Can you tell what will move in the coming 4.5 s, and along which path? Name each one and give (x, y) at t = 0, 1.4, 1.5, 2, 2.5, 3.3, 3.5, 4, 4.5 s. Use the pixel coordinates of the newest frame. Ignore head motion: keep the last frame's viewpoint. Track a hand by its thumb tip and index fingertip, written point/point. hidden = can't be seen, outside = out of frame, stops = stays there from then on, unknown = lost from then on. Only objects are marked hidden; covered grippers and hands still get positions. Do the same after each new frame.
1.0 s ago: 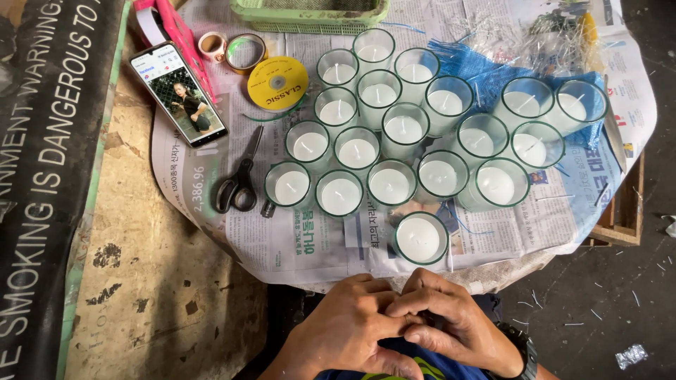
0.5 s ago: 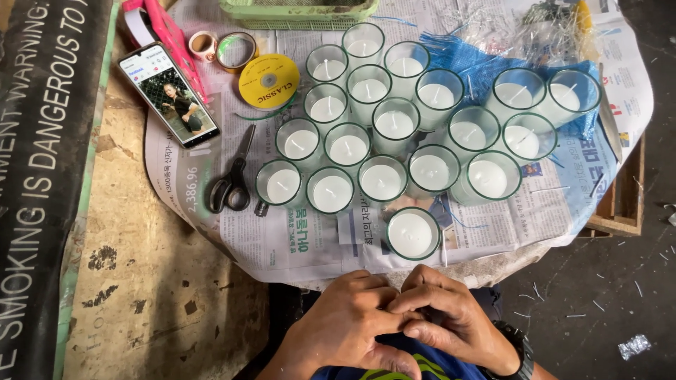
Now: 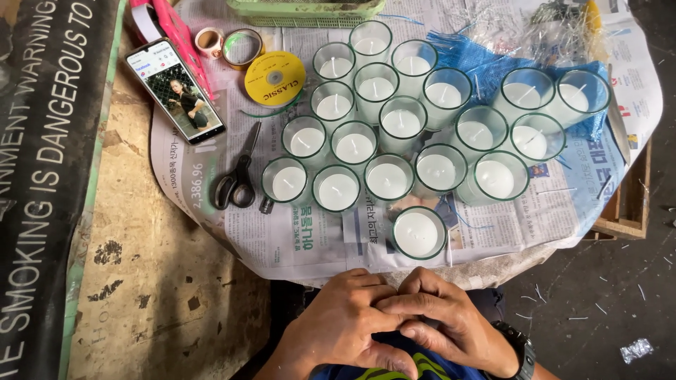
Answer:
green plastic basket tray: (306, 11) (306, 11) (306, 11) (306, 11) (306, 11) outside outside outside outside
left hand: (419, 374)/(405, 327) (443, 362)/(429, 325) (442, 362)/(428, 326) (435, 358)/(431, 323) (331, 110)/(320, 66) outside outside outside (670, 134)/(674, 103)
right hand: (410, 326)/(382, 303) (432, 322)/(409, 296) (435, 324)/(412, 303) (433, 321)/(422, 309) (525, 264)/(517, 252) (548, 233)/(538, 220) outside outside outside

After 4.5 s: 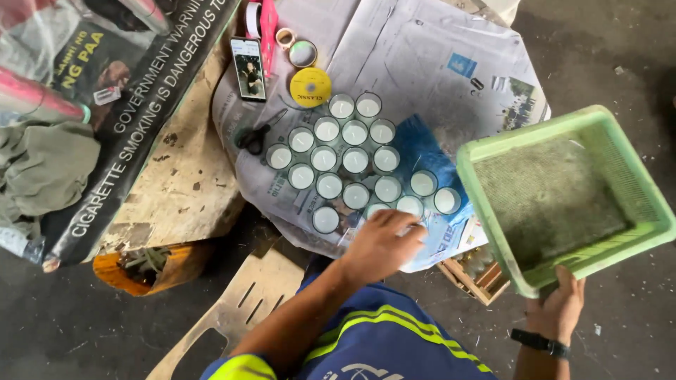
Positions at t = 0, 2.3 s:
green plastic basket tray: (563, 198) (404, 12)
left hand: (422, 244)/(422, 234) (236, 321)/(239, 324)
right hand: (546, 280)/(555, 264) (418, 57)/(421, 65)

